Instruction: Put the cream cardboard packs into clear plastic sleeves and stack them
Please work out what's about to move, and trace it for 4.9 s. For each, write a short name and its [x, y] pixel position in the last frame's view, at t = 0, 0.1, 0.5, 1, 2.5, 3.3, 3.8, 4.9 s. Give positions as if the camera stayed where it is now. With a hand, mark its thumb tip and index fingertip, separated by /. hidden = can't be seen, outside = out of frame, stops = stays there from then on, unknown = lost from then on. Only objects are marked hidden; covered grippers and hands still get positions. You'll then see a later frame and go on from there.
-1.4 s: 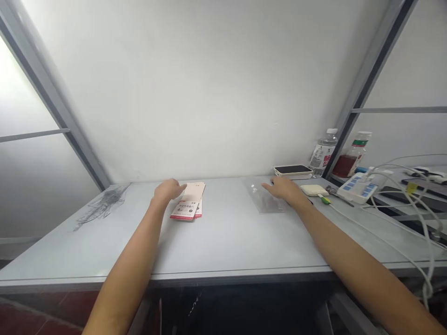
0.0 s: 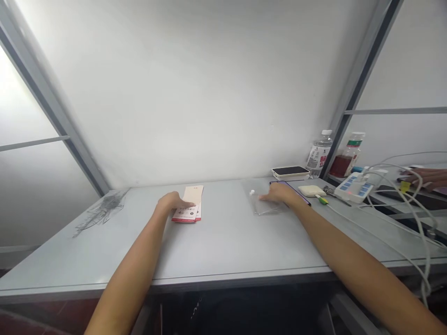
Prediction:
cream cardboard pack with red trim: [189, 202] [189, 201] [194, 188] [220, 188] [223, 192] [218, 184] [216, 184] [229, 182]
clear plastic sleeve: [263, 199] [263, 199] [260, 197] [239, 182] [245, 183] [241, 188] [235, 190] [230, 180]
left hand: [194, 205]/[181, 205] [193, 205]/[180, 203] [198, 187]/[195, 189] [220, 188]/[220, 190] [222, 193]/[221, 185] [216, 183]/[213, 178] [214, 181]/[210, 176] [219, 184]/[226, 183]
right hand: [260, 198]/[271, 195] [260, 198]/[270, 196] [260, 190]/[263, 190] [242, 186]/[248, 191] [247, 181]/[255, 186] [246, 185]/[232, 180] [238, 188]/[226, 185] [235, 187]/[225, 189]

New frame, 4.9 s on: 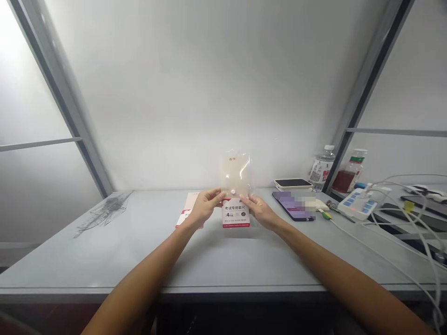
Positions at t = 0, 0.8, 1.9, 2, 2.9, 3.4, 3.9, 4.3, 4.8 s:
cream cardboard pack with red trim: [235, 192] [236, 193] [234, 199] [234, 199] [230, 213] stops
cream cardboard pack with red trim: [188, 207] [188, 207] [188, 207] [188, 207] [195, 208] [193, 206] [193, 197] [222, 194] [226, 190]
clear plastic sleeve: [237, 189] [236, 192] [234, 198] [234, 198] [230, 213] stops
clear plastic sleeve: hidden hidden hidden hidden hidden [266, 210] [268, 210] [257, 192] [250, 196]
left hand: [226, 193]/[232, 192] [223, 192]/[224, 189] [229, 196]/[223, 205] [229, 196]/[223, 205] [204, 211]/[190, 210] [198, 209]/[185, 204] [196, 199]/[188, 196] [219, 195]/[220, 190] [220, 195]/[213, 176]
right hand: [241, 197]/[231, 198] [237, 203]/[233, 209] [233, 208]/[229, 214] [233, 208]/[230, 213] [246, 202]/[252, 202] [256, 208]/[268, 208] [258, 206]/[269, 206] [260, 187]/[266, 193] [250, 193]/[254, 198]

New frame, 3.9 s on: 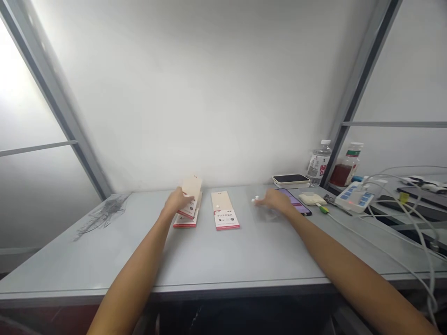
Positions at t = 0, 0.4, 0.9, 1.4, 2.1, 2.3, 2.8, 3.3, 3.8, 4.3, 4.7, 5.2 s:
cream cardboard pack with red trim: [190, 196] [217, 193] [220, 189] [234, 194] [226, 190] [226, 189] [239, 196] [233, 192] [224, 193] stops
clear plastic sleeve: [265, 207] [253, 190] [245, 194] [250, 190] [246, 191] [246, 189] [256, 187] [252, 187] [252, 186] [250, 191] [245, 195] [245, 192]
left hand: [193, 198]/[185, 195] [215, 193]/[216, 189] [216, 193]/[209, 175] [228, 206]/[222, 184] [221, 202]/[212, 182] [223, 202]/[216, 181] [234, 213]/[232, 190] [228, 214]/[225, 188] [222, 200]/[215, 181] [222, 196]/[215, 180] [221, 195]/[214, 178] [221, 192]/[214, 176]
right hand: [256, 202]/[266, 202] [256, 184]/[262, 190] [245, 191]/[250, 195] [251, 186]/[254, 190] [247, 191]/[249, 195] [251, 187]/[256, 191] [255, 185]/[259, 189] [249, 188]/[254, 191] [250, 188]/[259, 192] [253, 192]/[251, 186] [247, 190]/[237, 186] [245, 190]/[235, 186]

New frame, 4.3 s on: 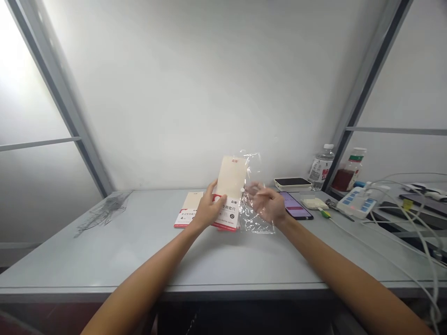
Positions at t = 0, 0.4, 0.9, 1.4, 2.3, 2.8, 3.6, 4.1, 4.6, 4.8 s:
cream cardboard pack with red trim: [229, 193] [229, 192] [229, 191] [232, 194] [239, 196] [239, 195] [237, 200] [229, 199] [226, 210] [226, 210]
clear plastic sleeve: [256, 193] [249, 197] [250, 194] [246, 196] [241, 195] [238, 193] [236, 199] [229, 199] [226, 210] [226, 210]
left hand: [227, 197]/[220, 181] [226, 196]/[219, 179] [227, 193]/[219, 176] [226, 192]/[221, 180] [230, 193]/[234, 202] [231, 194]/[230, 199] [232, 196]/[231, 204] [223, 192]/[218, 206] [201, 209]/[188, 210] [202, 213]/[188, 211]
right hand: [259, 194]/[256, 188] [252, 192]/[242, 187] [250, 191]/[240, 187] [248, 187]/[236, 188] [243, 193]/[236, 201] [240, 196]/[237, 201] [240, 205]/[238, 208] [237, 205]/[238, 208] [247, 201]/[252, 202] [257, 204]/[270, 207]

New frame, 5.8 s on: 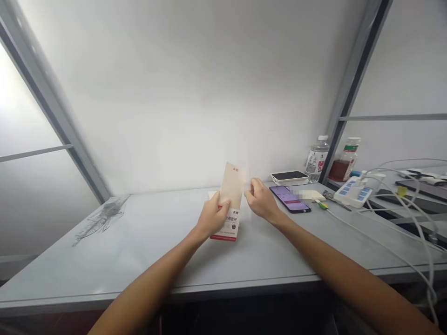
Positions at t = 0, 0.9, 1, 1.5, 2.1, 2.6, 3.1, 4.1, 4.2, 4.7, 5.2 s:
cream cardboard pack with red trim: [229, 201] [227, 198] [226, 197] [220, 194] [219, 190] [219, 189] [220, 187] [226, 193] [228, 193] [234, 197] [236, 195]
clear plastic sleeve: [245, 191] [250, 183] [248, 181] [245, 187] [246, 192] [242, 192] [241, 192] [237, 194] stops
left hand: [230, 200]/[231, 200] [227, 199]/[229, 200] [224, 197]/[225, 200] [220, 191]/[221, 188] [217, 190]/[215, 186] [217, 188]/[214, 184] [216, 187]/[212, 183] [219, 190]/[223, 187] [223, 193]/[224, 188] [229, 202]/[226, 201] [209, 181]/[224, 198]
right hand: [250, 192]/[253, 193] [246, 191]/[249, 192] [244, 193]/[247, 194] [247, 194]/[249, 189] [251, 190]/[236, 179] [246, 191]/[232, 182] [243, 191]/[230, 192] [234, 194]/[227, 198] [235, 192]/[229, 196] [234, 202]/[226, 203] [236, 199]/[229, 205]

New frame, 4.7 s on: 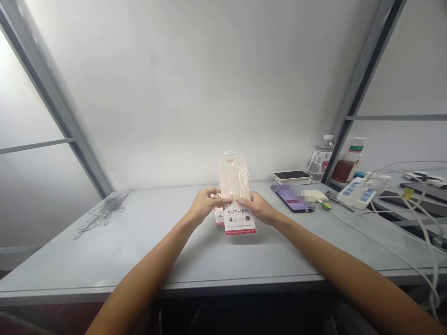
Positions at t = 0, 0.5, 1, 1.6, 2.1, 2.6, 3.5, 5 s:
cream cardboard pack with red trim: [236, 195] [238, 192] [235, 196] [227, 198] [225, 208] [225, 208] [225, 207] [233, 202]
clear plastic sleeve: [236, 193] [237, 191] [235, 194] [227, 198] [225, 208] [225, 208] [225, 207] [233, 202]
left hand: [231, 199]/[228, 198] [211, 178]/[225, 195] [229, 195]/[225, 206] [223, 190]/[217, 203] [206, 194]/[198, 204] [225, 195]/[225, 205] [218, 205]/[212, 212] [226, 202]/[227, 210]
right hand: [236, 200]/[228, 200] [237, 196]/[231, 202] [235, 202]/[226, 205] [232, 201]/[232, 204] [242, 198]/[245, 204] [233, 209]/[239, 217] [234, 207]/[240, 216] [233, 202]/[233, 210]

